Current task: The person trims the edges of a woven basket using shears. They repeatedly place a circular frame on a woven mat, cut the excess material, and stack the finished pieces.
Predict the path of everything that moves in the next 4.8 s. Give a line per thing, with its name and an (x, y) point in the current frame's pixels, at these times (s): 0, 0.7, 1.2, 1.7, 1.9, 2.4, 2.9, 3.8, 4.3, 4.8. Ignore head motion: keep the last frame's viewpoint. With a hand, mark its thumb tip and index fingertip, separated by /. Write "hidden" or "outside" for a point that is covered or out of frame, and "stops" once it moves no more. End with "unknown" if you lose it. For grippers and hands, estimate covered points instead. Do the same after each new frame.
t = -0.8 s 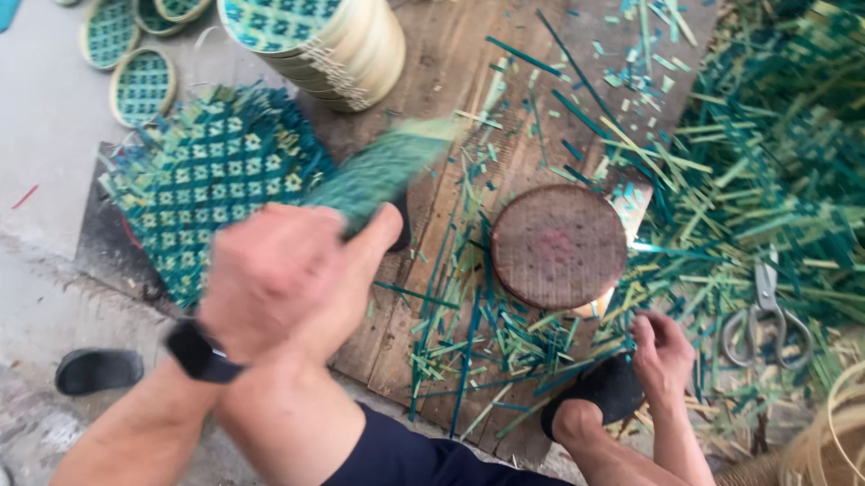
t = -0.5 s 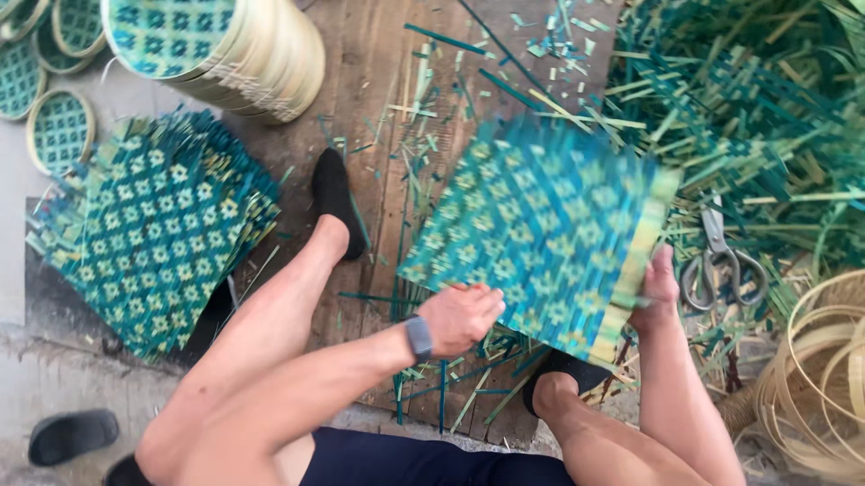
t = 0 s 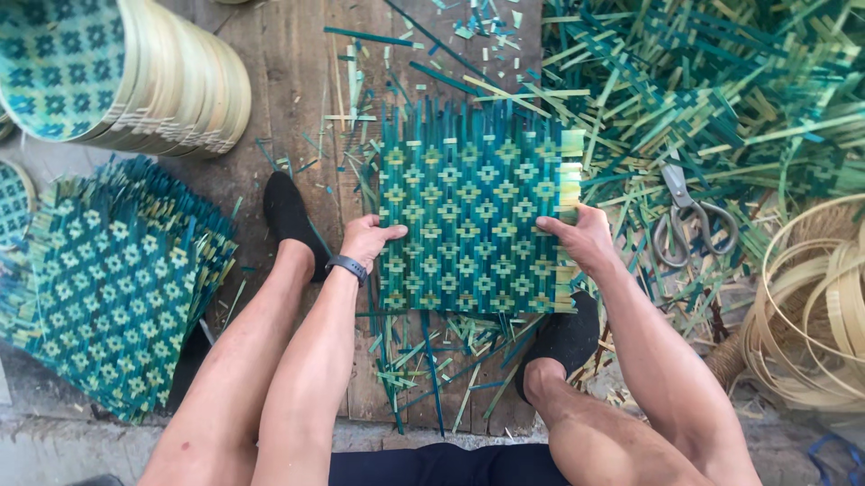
teal and green patterned woven mat: (476, 216) (462, 209) (490, 197) stops
thin bamboo hoop: hidden outside (688, 332) (521, 284) (506, 277) (487, 271) (487, 210) (488, 211) (486, 211) (480, 218)
left hand: (405, 227)/(394, 219) (391, 214)/(351, 194) (541, 290)/(537, 223) (368, 205)/(386, 240) (370, 209)/(380, 247) (370, 195)/(381, 225) (416, 206)/(413, 191) (421, 215)/(414, 199) (418, 215)/(413, 203) (412, 217)/(406, 210)
right hand: (540, 220)/(544, 208) (791, 337)/(813, 341) (838, 337)/(804, 322) (660, 258)/(636, 210) (638, 261)/(625, 202) (581, 252)/(564, 204) (557, 208)/(567, 194) (560, 206)/(563, 201) (557, 208)/(561, 202) (547, 206)/(561, 204)

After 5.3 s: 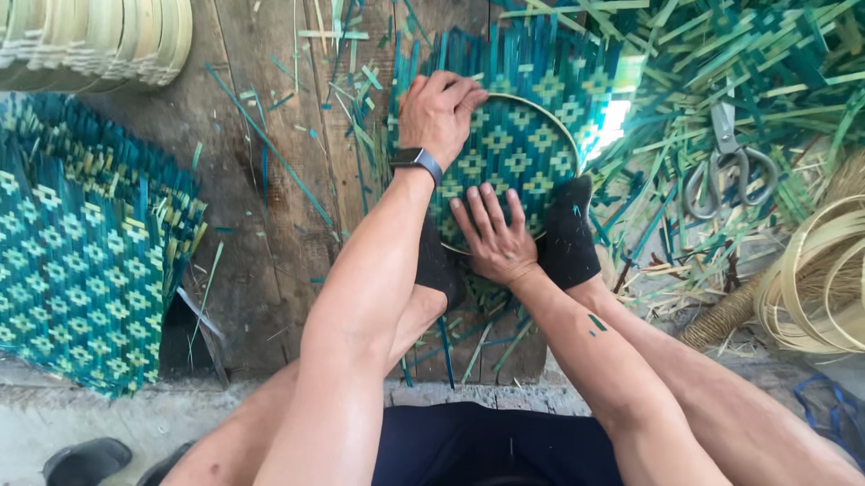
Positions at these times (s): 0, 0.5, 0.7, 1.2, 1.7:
teal and green patterned woven mat: (506, 151) (497, 158) (492, 168) (480, 170) (483, 176)
right hand: (466, 244)/(452, 202) (453, 253)/(451, 204) (508, 130)/(511, 100) (531, 105)/(547, 107) (532, 102)/(540, 104)

